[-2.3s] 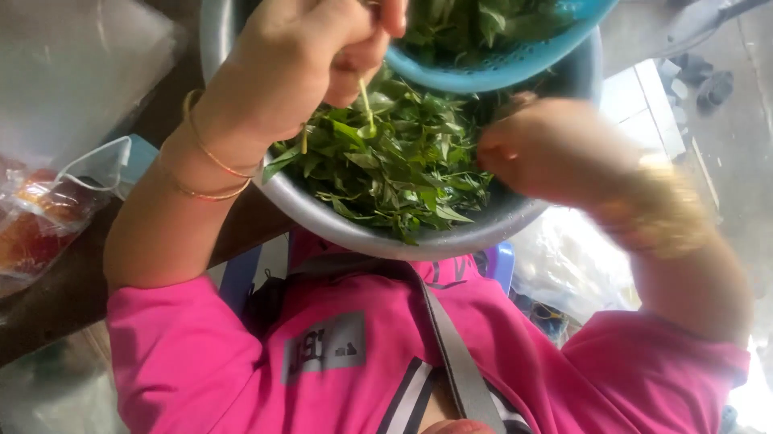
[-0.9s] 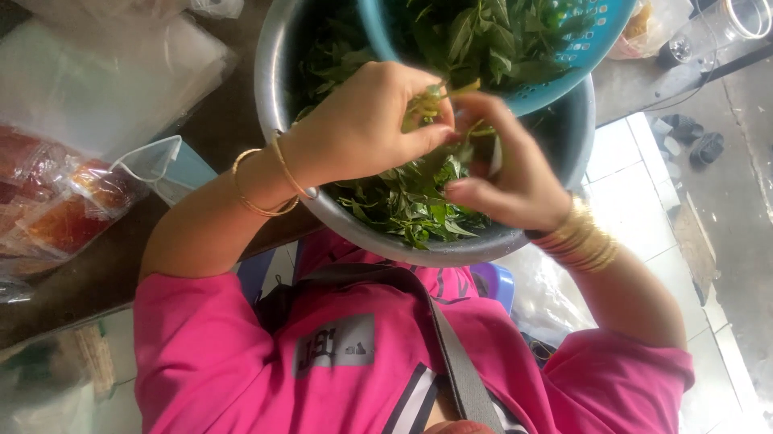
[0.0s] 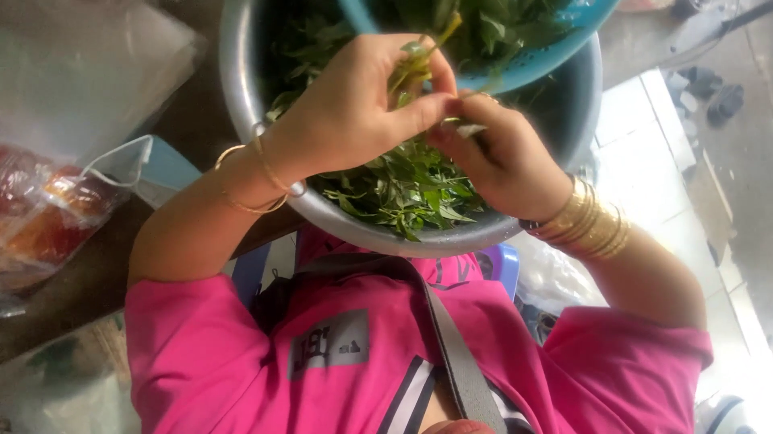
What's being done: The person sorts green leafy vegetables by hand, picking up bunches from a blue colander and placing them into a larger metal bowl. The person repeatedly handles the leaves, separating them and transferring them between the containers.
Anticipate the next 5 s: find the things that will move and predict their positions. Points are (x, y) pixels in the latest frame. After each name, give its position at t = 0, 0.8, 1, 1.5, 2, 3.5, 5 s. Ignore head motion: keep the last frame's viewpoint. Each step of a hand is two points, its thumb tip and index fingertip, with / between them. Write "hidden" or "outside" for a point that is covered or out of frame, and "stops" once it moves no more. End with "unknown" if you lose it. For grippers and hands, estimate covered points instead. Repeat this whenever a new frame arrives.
bunch of green herb stems: (413, 68) (409, 69) (424, 124) (417, 84) (363, 45) (350, 20) (364, 40)
leafy green herb sprig: (457, 130) (502, 164) (511, 166) (478, 140) (512, 128) hidden hidden
left hand: (453, 104)/(444, 102) (436, 92)/(438, 104) (445, 155)/(435, 150) (443, 115)/(439, 119) (372, 29)/(373, 61) (387, 37)/(390, 58) (416, 67)/(400, 61)
right hand: (448, 131)/(436, 120) (491, 164)/(478, 164) (499, 151)/(485, 162) (483, 130)/(463, 118) (513, 129)/(493, 120) (572, 89)/(572, 88) (506, 133)/(506, 139)

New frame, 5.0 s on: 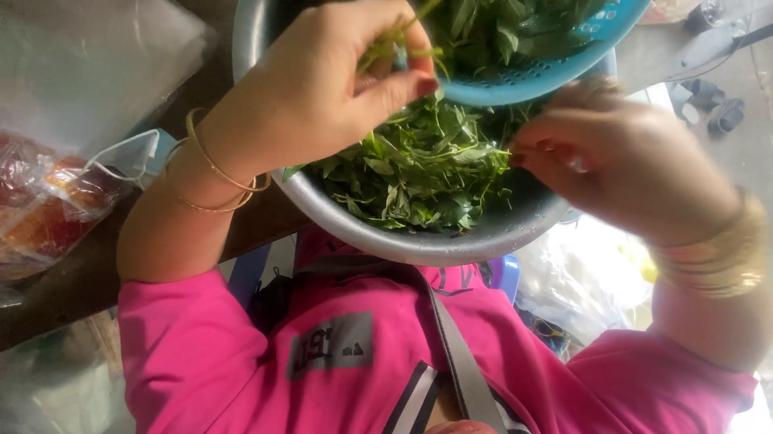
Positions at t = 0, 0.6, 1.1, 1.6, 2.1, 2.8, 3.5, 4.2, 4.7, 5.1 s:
bunch of green herb stems: (384, 51) (417, 112) (393, 66) (406, 70) (394, 40) (416, 57) (368, 77) (432, 107) (399, 36) (406, 33)
handful of green herb leaves: (489, 157) (486, 150) (489, 128) (465, 115) (475, 118) (491, 122) (497, 146) (501, 166) (485, 152) (492, 134)
left hand: (436, 80)/(420, 74) (426, 135)/(400, 137) (432, 124)/(433, 106) (431, 120)/(417, 118) (452, 92)/(435, 98) (481, 112)/(474, 92) (418, 65)/(397, 81) (463, 140)/(438, 136) (459, 82)/(454, 91) (461, 69)/(442, 90)
right hand: (521, 148)/(520, 154) (506, 163)/(484, 146) (467, 121)/(461, 117) (477, 128)/(461, 91) (528, 54)/(523, 32) (504, 110)/(485, 111) (480, 185)/(453, 191) (485, 149)/(483, 141) (472, 132)/(467, 131) (462, 120)/(466, 127)

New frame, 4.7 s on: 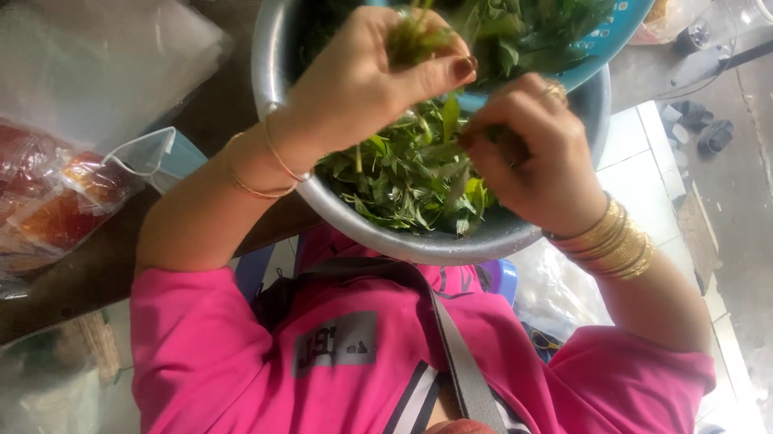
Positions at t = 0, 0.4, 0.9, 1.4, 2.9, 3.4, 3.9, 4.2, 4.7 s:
bunch of green herb stems: (413, 39) (420, 36) (399, 66) (412, 39) (439, 115) (440, 110) (439, 96) (400, 32) (383, 11)
handful of green herb leaves: (489, 151) (496, 134) (476, 189) (503, 173) (517, 129) (512, 148) (512, 142) (558, 119) (489, 126)
left hand: (468, 82)/(462, 91) (471, 69)/(452, 89) (428, 12)/(426, 50) (437, 58)/(465, 65) (467, 164)/(469, 162) (485, 166)/(456, 167) (489, 143)/(460, 145) (456, 77)/(461, 83) (444, 53)/(457, 53)
right hand: (477, 132)/(472, 130) (468, 121)/(471, 127) (464, 198)/(469, 180) (511, 174)/(488, 163) (530, 113)/(499, 100) (532, 140)/(499, 133) (532, 136)/(498, 120) (593, 97)/(563, 97) (457, 139)/(451, 141)

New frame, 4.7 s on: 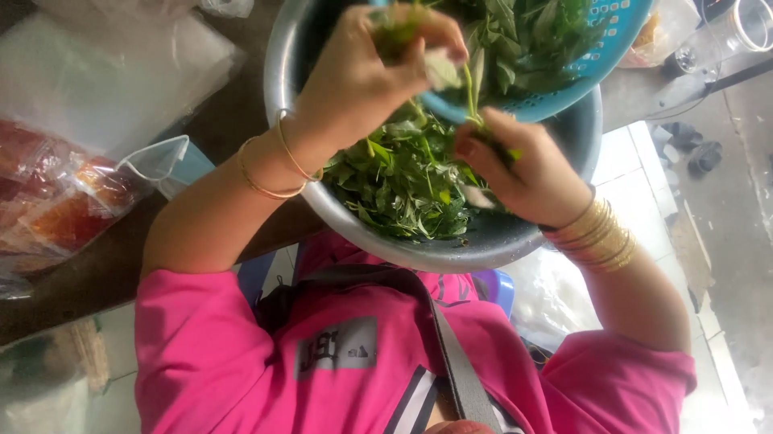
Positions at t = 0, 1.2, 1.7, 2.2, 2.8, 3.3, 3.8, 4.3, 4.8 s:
bunch of green herb stems: (396, 29) (357, 77) (379, 81) (454, 130) (441, 116) (380, 17) outside (389, 75) (398, 42)
handful of green herb leaves: (493, 139) (492, 170) (551, 149) (539, 140) (511, 133) hidden hidden hidden hidden
left hand: (452, 69)/(465, 69) outside/(335, 55) (394, 37)/(378, 75) (472, 154)/(483, 132) (465, 138)/(438, 136) (443, 56)/(437, 61) (408, 18)/(398, 50) (422, 32)/(388, 76) (447, 19)/(441, 50)
right hand: (462, 150)/(457, 152) (485, 179)/(456, 162) (548, 159)/(532, 155) (545, 131)/(546, 148) (482, 148)/(471, 144) outside (656, 10)/(638, 1) (446, 196)/(450, 155) (455, 163)/(466, 167)

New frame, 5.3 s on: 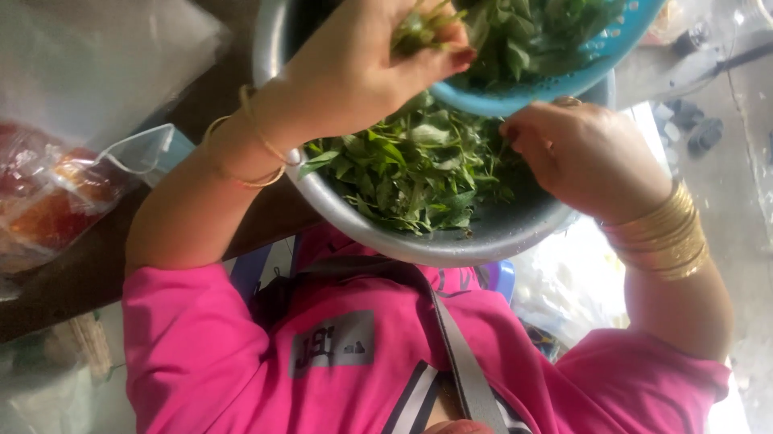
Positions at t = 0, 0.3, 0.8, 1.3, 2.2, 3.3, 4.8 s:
bunch of green herb stems: (420, 31) (442, 57) (458, 75) (437, 71) (439, 176) (432, 72) hidden
left hand: (470, 62)/(460, 59) (477, 71)/(464, 100) (495, 88)/(471, 114) (473, 90)/(457, 102) (437, 192)/(424, 181) (461, 110)/(459, 109) unknown
right hand: (521, 134)/(508, 134) (534, 149)/(516, 143) (480, 190)/(487, 153) (530, 186)/(520, 179) (498, 176)/(495, 174) (533, 130)/(493, 109) (189, 186)/(182, 185)

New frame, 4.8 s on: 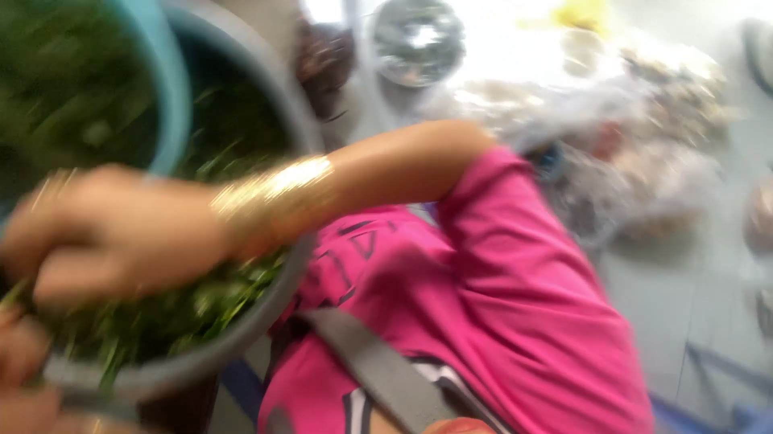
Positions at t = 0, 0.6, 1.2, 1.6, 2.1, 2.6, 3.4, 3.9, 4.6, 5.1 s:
bunch of green herb stems: hidden (274, 132) (349, 184) (334, 175) (349, 157) (316, 137) (293, 125) (291, 108) (260, 94) (265, 97)
leafy green herb sprig: hidden hidden (410, 168) (460, 160) (433, 167) (396, 164) (395, 114) (402, 123) hidden hidden
right hand: (77, 289)/(72, 290) (407, 212)/(419, 222) (416, 208)/(417, 204) (451, 170)/(478, 163) (427, 144)/(427, 152) (373, 193)/(369, 155) (400, 132)/(393, 135) (389, 135)/(388, 132) (432, 187)/(422, 195) (402, 230)/(430, 217)

